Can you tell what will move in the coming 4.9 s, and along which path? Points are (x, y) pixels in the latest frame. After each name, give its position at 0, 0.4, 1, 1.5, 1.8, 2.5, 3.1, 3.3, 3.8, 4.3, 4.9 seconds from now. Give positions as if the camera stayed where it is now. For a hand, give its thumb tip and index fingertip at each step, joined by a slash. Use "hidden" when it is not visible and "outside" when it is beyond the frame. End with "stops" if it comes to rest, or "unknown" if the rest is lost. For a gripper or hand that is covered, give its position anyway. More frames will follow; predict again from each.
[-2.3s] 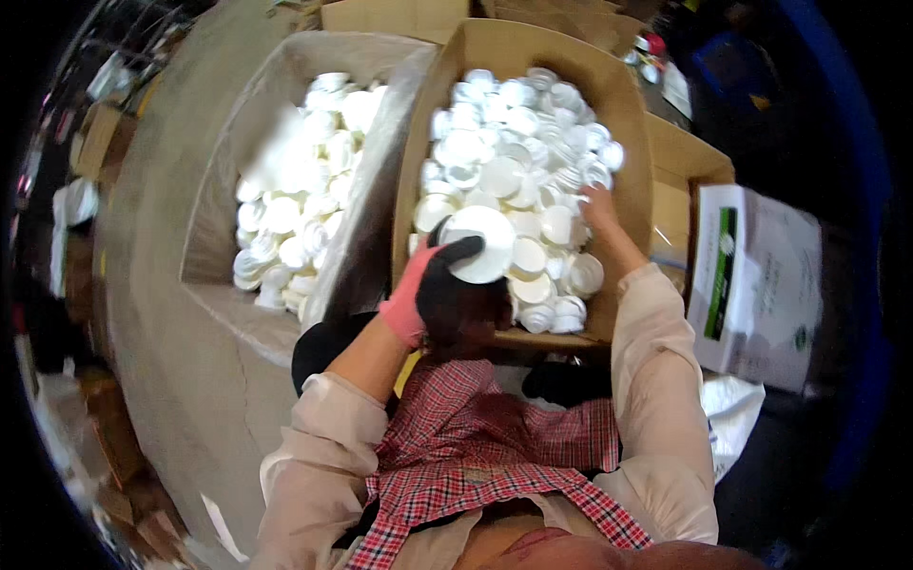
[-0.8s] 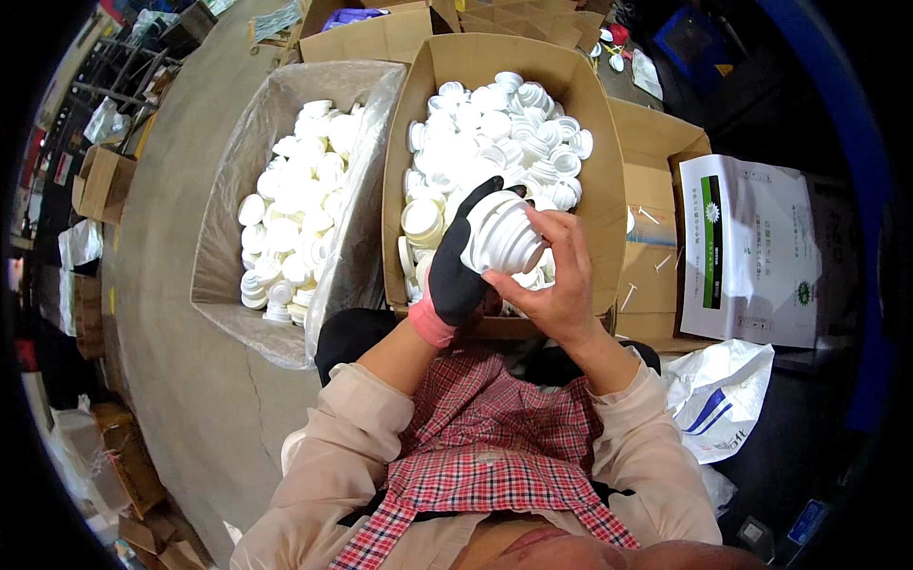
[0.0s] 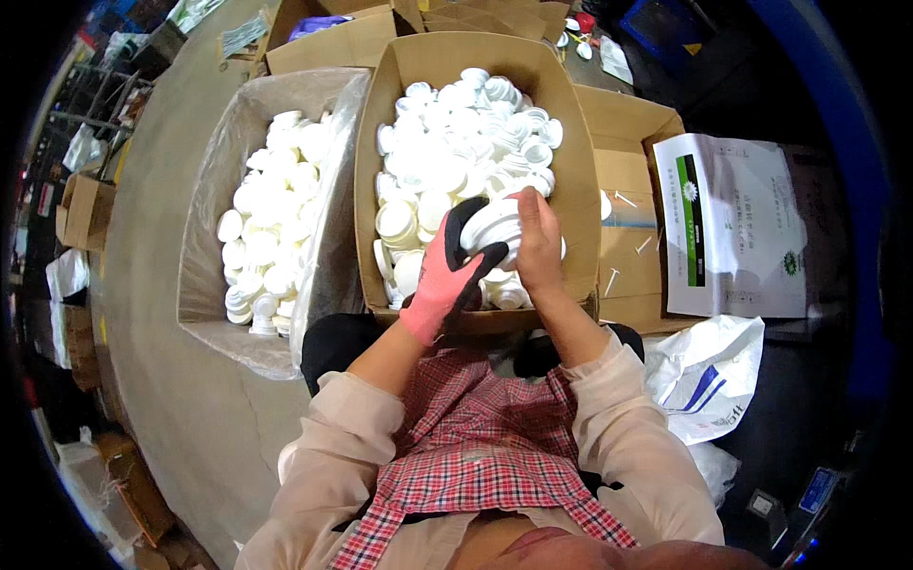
brown cloth: (469, 298) (469, 298) (434, 304) (484, 253) (504, 236) (472, 285) (472, 285) (472, 285) (472, 285) (472, 285) hidden
white round plastic lid: (486, 228) (476, 227) (406, 203) (450, 211) (476, 259) hidden hidden hidden hidden hidden hidden
white threaded plastic insert: (502, 237) (487, 233) (487, 244) (488, 254) (488, 260) hidden hidden hidden hidden hidden hidden
white round plastic lid: hidden hidden hidden hidden hidden hidden (393, 220) (380, 196) (405, 205) (446, 227) (462, 227)
left hand: (491, 256)/(474, 206) (461, 235)/(445, 207) (386, 198)/(406, 184) (455, 218)/(455, 202) (502, 281)/(488, 237) (361, 243)/(325, 212) (417, 223)/(402, 186) (347, 187)/(390, 171) (443, 233)/(408, 178) (477, 247)/(452, 186) (438, 226)/(467, 183)
right hand: (526, 191)/(507, 210) (527, 177)/(494, 197) (460, 262)/(454, 270) (487, 225)/(491, 216) (491, 246)/(486, 228) (519, 208)/(539, 198) (481, 192)/(477, 174) (515, 172)/(529, 152) (506, 173)/(516, 145) (485, 274)/(498, 206) (475, 279)/(492, 217)

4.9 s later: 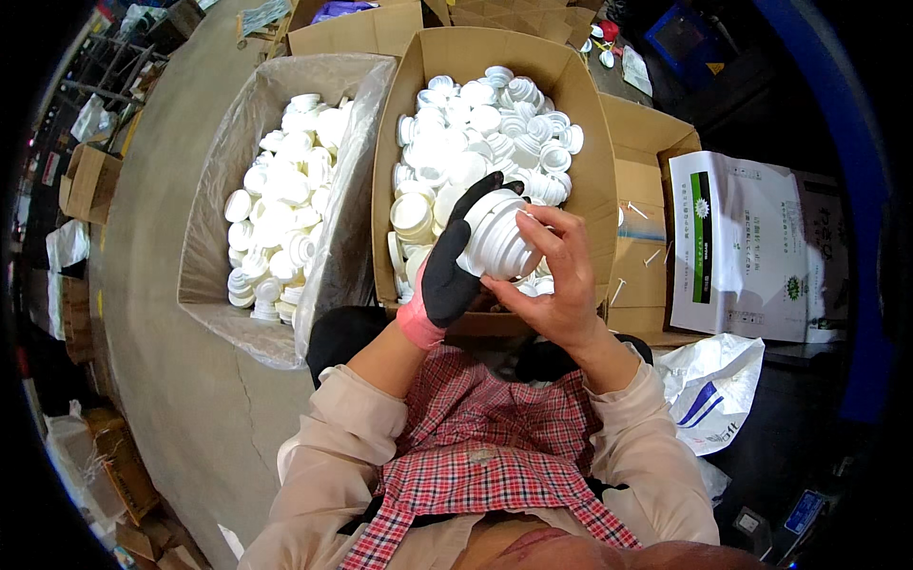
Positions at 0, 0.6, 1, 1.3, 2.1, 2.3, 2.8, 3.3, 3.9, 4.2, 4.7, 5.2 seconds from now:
brown cloth: hidden hidden hidden hidden (475, 281) (476, 240) (483, 244) (497, 296) (498, 285) stops
white round plastic lid: (488, 228) (482, 230) (515, 232) (515, 236) (439, 191) (436, 201) (361, 212) (303, 223) hidden hidden hidden hidden
white threaded plastic insert: (508, 239) (501, 239) (527, 242) (525, 244) hidden hidden hidden (309, 228) hidden hidden hidden hidden
white threaded plastic insert: hidden hidden hidden hidden hidden hidden hidden hidden (494, 224) (449, 224) (425, 227) hidden
left hand: (466, 225)/(494, 183) (508, 259)/(502, 192) (517, 264)/(506, 211) (507, 260)/(495, 225) (409, 193)/(433, 176) (435, 204)/(450, 188) (508, 287)/(498, 241) (330, 236)/(278, 213) (446, 214)/(459, 208) (433, 205)/(450, 202) (442, 227)/(428, 210) (417, 211)/(408, 174)
right hand: (496, 281)/(523, 220) (496, 282)/(505, 226) (563, 198)/(538, 214) (552, 193)/(528, 215) (486, 275)/(486, 268) (494, 234)/(500, 222) (494, 269)/(489, 262) (502, 264)/(502, 251) (507, 203)/(507, 198) (520, 187)/(519, 184) (487, 224)/(508, 206) (496, 173)/(504, 160)

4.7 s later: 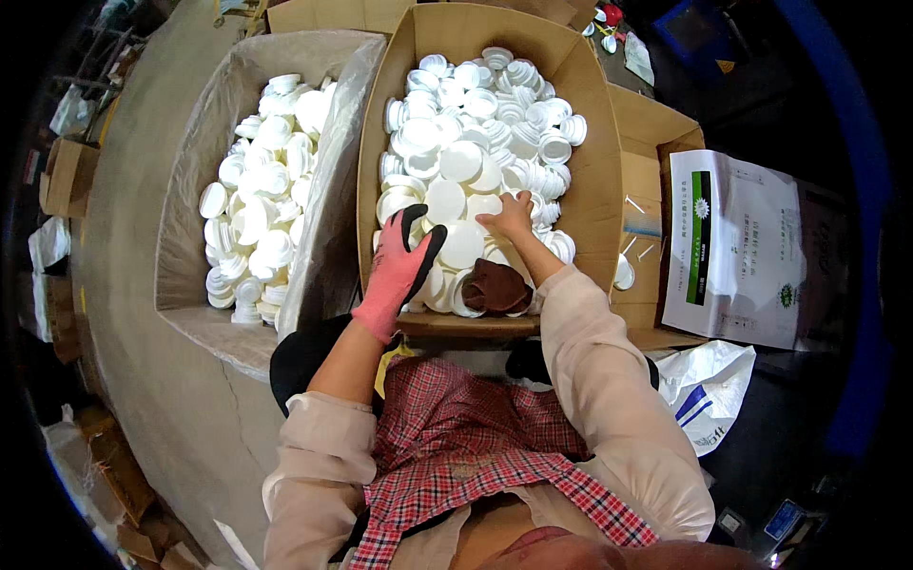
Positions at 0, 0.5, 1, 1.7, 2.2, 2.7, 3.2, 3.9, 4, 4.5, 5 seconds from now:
white round plastic lid: hidden (363, 212) (394, 201) (459, 226) (468, 224) (472, 223) (458, 223) (490, 242) (499, 233) (480, 220) (497, 224)
white threaded plastic insert: hidden hidden hidden (526, 226) (537, 224) (497, 235) (484, 235) (511, 253) (515, 243) (491, 230) (510, 232)
left hand: (437, 234)/(420, 212) (411, 225)/(399, 176) (386, 197)/(410, 159) (503, 258)/(457, 181) (500, 242)/(478, 176) (487, 244)/(483, 176) (485, 246)/(477, 178) (510, 272)/(501, 194) (505, 266)/(496, 205) (483, 220)/(479, 201) (495, 254)/(474, 209)
right hand: (481, 218)/(504, 198) (496, 169)/(504, 154) (527, 199)/(529, 195) (548, 205)/(513, 186) (514, 255)/(548, 189) (482, 282)/(506, 212) (475, 278)/(488, 220) (532, 218)/(516, 196) (540, 196)/(525, 209) (537, 181)/(501, 181) (524, 182)/(518, 201)

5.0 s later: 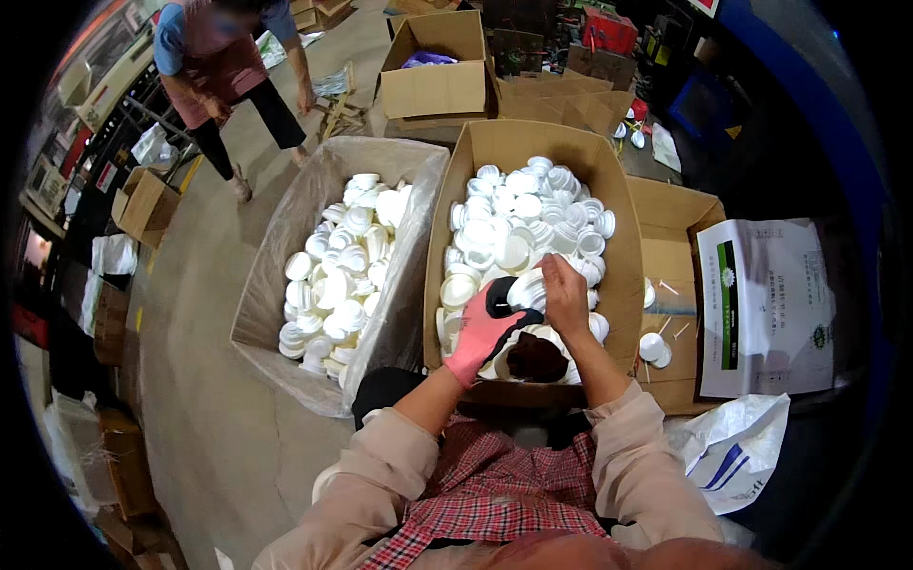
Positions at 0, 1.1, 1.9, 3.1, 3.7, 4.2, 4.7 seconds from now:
brown cloth: (535, 358) (529, 356) (529, 283) (566, 325) (562, 344) (559, 360) (559, 360)
white round plastic lid: (525, 291) (438, 253) (506, 301) (338, 274) hidden hidden hidden
white threaded plastic insert: (535, 296) (434, 253) (513, 301) (343, 276) hidden hidden hidden
white round plastic lid: hidden hidden hidden hidden (496, 301) (449, 283) (485, 290)
left hand: (524, 314)/(509, 282) (414, 253)/(435, 237) (523, 326)/(499, 277) (338, 280)/(334, 265) (448, 280)/(454, 277) (403, 258)/(459, 250) (516, 312)/(494, 261)
right hand: (542, 257)/(541, 273) (528, 365)/(536, 334) (536, 292)/(536, 272) (581, 318)/(579, 302) (498, 315)/(509, 306) (577, 300)/(571, 289) (554, 308)/(559, 260)

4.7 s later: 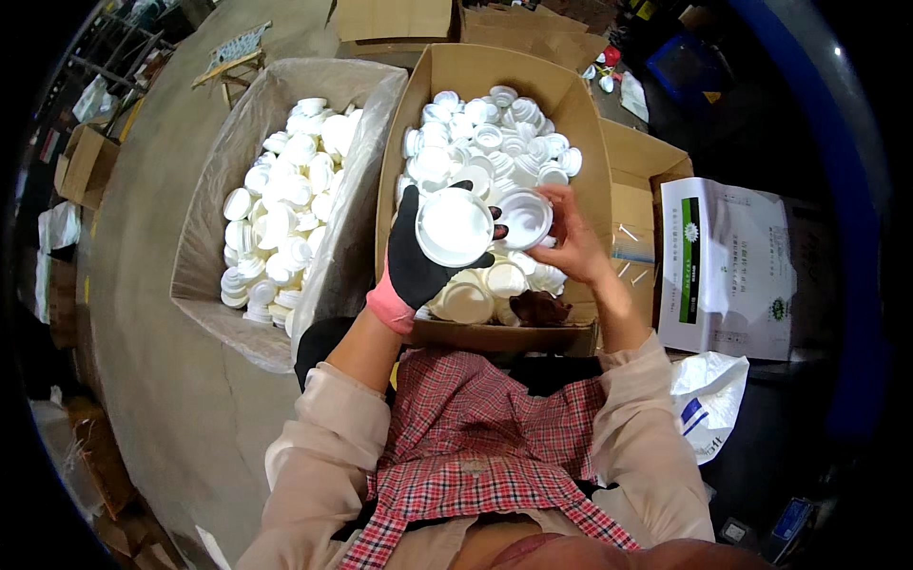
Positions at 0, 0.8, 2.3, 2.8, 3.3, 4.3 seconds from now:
brown cloth: (539, 308) (539, 308) (539, 308) (532, 306) (527, 235) (467, 275)
white round plastic lid: (455, 227) (469, 243) (503, 239) (460, 211) (495, 248) (355, 214)
white threaded plastic insert: (522, 218) (491, 245) (515, 247) (509, 249) (502, 253) (359, 217)
left hand: (491, 254)/(466, 194) (498, 264)/(488, 211) (511, 246)/(493, 221) (430, 203)/(455, 195) (507, 271)/(492, 228) (357, 229)/(360, 209)
right hand: (526, 250)/(535, 199) (495, 283)/(491, 232) (550, 195)/(514, 214) (531, 311)/(537, 297) (530, 241)/(525, 225) (494, 270)/(492, 259)

